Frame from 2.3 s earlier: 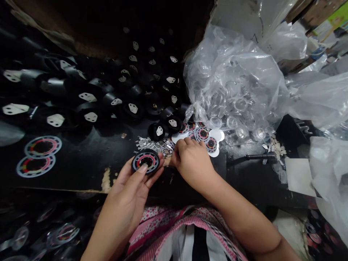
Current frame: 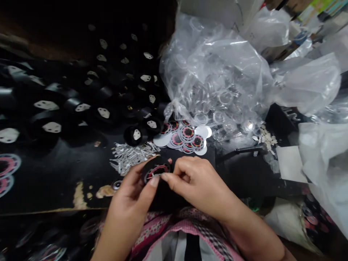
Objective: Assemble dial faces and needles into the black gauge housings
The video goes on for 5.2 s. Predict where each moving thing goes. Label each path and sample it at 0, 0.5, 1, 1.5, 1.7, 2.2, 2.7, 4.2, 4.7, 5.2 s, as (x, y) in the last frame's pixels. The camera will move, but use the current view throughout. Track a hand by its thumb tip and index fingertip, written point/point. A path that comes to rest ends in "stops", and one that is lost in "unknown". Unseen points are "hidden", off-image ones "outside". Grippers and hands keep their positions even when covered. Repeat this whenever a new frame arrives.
black gauge housing with dial: (156, 170) (180, 167) (189, 168) (185, 163) (189, 169) (180, 160) (176, 160) (178, 168) hidden hidden
black gauge housing: (134, 135) (134, 135) (134, 135) (134, 135) (134, 135) (134, 135) (134, 135) (134, 135) (134, 135) (121, 139)
white gauge needle: (158, 175) (178, 166) (188, 167) (188, 168) (188, 168) (179, 160) hidden hidden hidden hidden
black screwdriver: (246, 150) (246, 150) (206, 165) (208, 164) (209, 164) (246, 149) stops
left hand: (158, 171)/(154, 161) (173, 161)/(181, 163) (185, 162)/(192, 163) (189, 165)/(190, 163) (186, 164)/(189, 162) (173, 156)/(179, 154) (174, 161)/(175, 152) (188, 167)/(186, 153) unknown
right hand: (164, 178)/(180, 190) (276, 167)/(257, 185) (211, 161)/(205, 169) unknown

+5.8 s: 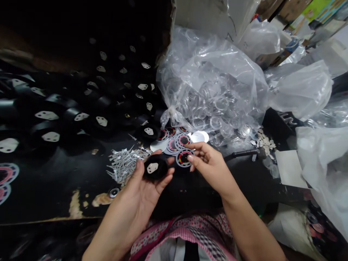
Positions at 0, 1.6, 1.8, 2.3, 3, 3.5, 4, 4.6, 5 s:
black gauge housing: (156, 167) (120, 190) (116, 188) (141, 170) (160, 166) (161, 172) (163, 170) (177, 170) (177, 172)
round printed dial face: (185, 158) (113, 195) (105, 193) (132, 171) (154, 169) (156, 176) (167, 170) (174, 169) (174, 171)
white gauge needle: hidden hidden hidden (155, 173) (160, 173) (160, 180) (163, 170) (169, 171) (173, 172)
left hand: (145, 161)/(161, 154) (122, 193)/(119, 181) (122, 186)/(124, 179) (141, 172)/(144, 166) (159, 169)/(160, 157) (162, 177)/(160, 165) (163, 170)/(167, 166) (178, 172)/(180, 172) (180, 172)/(182, 170)
right hand: (188, 157)/(185, 149) (152, 168)/(154, 167) (149, 169)/(151, 169) (161, 170)/(161, 172) (165, 172)/(165, 178) (168, 176)/(171, 186) (238, 154)/(236, 156) (179, 178)/(171, 193) (173, 185)/(169, 195)

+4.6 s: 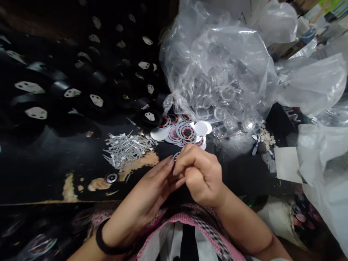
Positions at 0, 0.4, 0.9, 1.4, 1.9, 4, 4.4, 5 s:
black gauge housing: (149, 117) (149, 117) (149, 117) (149, 117) (149, 117) (148, 118) (147, 145) (155, 165)
white gauge needle: (170, 160) (173, 161) (178, 162) (174, 157) (174, 158) hidden hidden hidden
left hand: (179, 161)/(181, 161) (181, 162)/(183, 160) (172, 157)/(181, 159) (172, 157)/(172, 148) (170, 158)/(170, 147) unknown
right hand: (182, 166)/(175, 181) (176, 173)/(171, 183) (262, 139)/(257, 136) (179, 160)/(179, 160) (184, 140)/(184, 145) (147, 129)/(146, 106) (143, 155)/(141, 123) (188, 135)/(190, 119)

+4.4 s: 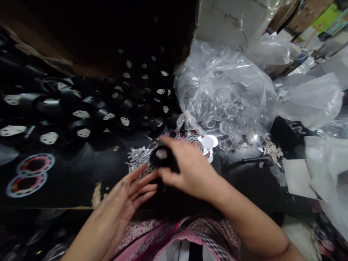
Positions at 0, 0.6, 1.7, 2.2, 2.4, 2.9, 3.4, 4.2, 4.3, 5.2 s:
black gauge housing: (163, 158) (171, 175) (177, 169) (178, 172) (180, 173) (153, 183) (136, 170) (129, 162) (130, 164) (139, 157)
round printed dial face: hidden (198, 145) (180, 169) (181, 173) (182, 174) (152, 184) (137, 170) (129, 163) (130, 164) (139, 159)
right hand: (160, 167)/(159, 139) (197, 149)/(198, 134) (179, 163)/(188, 166) (181, 168)/(190, 171) (180, 167)/(190, 170) (173, 167)/(173, 168) (167, 157)/(169, 158) (169, 161)/(169, 163) (168, 162)/(167, 161) (170, 162)/(169, 167)

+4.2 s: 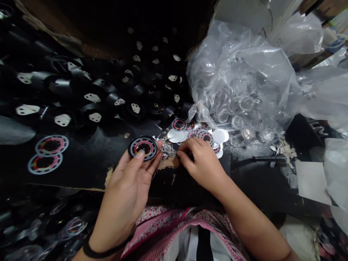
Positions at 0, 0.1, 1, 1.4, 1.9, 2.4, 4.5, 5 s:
black gauge housing: (143, 149) (144, 150) (152, 145) (140, 147) (170, 155) (178, 159) (203, 166) (200, 167)
round printed dial face: (143, 149) (144, 151) (152, 146) (140, 147) (170, 156) (179, 162) (203, 165) (200, 166)
white gauge needle: hidden hidden (176, 152) (161, 159) (172, 160) (181, 164) hidden (199, 166)
left hand: (145, 147)/(149, 143) (146, 149)/(150, 145) (157, 147)/(150, 133) (142, 147)/(147, 142) (175, 156)/(169, 147) (180, 164)/(175, 155) (204, 167)/(206, 167) (193, 161)/(201, 163)
right hand: (180, 152)/(180, 154) (179, 152)/(178, 151) (182, 152)/(182, 157) (166, 161)/(166, 164) (178, 160)/(177, 166) (187, 162)/(190, 171) (209, 180)/(207, 189) (282, 150)/(277, 148)

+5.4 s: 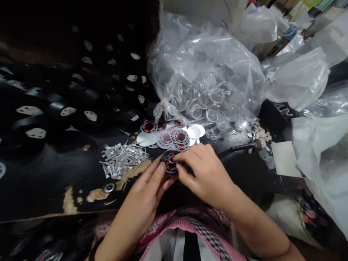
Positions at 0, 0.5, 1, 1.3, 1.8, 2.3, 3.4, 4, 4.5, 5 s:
black gauge housing: (171, 162) (165, 165) (165, 164) (165, 165) (166, 170) (166, 158) (127, 179) (146, 234) hidden hidden
round printed dial face: (172, 162) (165, 165) (165, 164) (165, 164) (166, 170) (166, 157) (125, 184) hidden hidden hidden
white gauge needle: (171, 162) hidden hidden hidden (166, 169) (165, 156) (122, 184) hidden hidden hidden
clear plastic gauge cover: hidden hidden hidden hidden (204, 114) (165, 155) (125, 185) (140, 242) hidden hidden
left hand: (166, 160)/(171, 153) (166, 162)/(168, 162) (162, 165)/(167, 160) (161, 165)/(166, 161) (167, 162)/(167, 162) (154, 153)/(165, 150) (107, 176)/(136, 152) unknown
right hand: (182, 163)/(178, 162) (169, 163)/(169, 165) (170, 163)/(170, 165) (169, 164)/(168, 166) (196, 117)/(200, 107) (178, 145)/(169, 135) (121, 210)/(143, 177) (133, 256)/(161, 241) (130, 220)/(139, 230) (150, 218)/(156, 228)

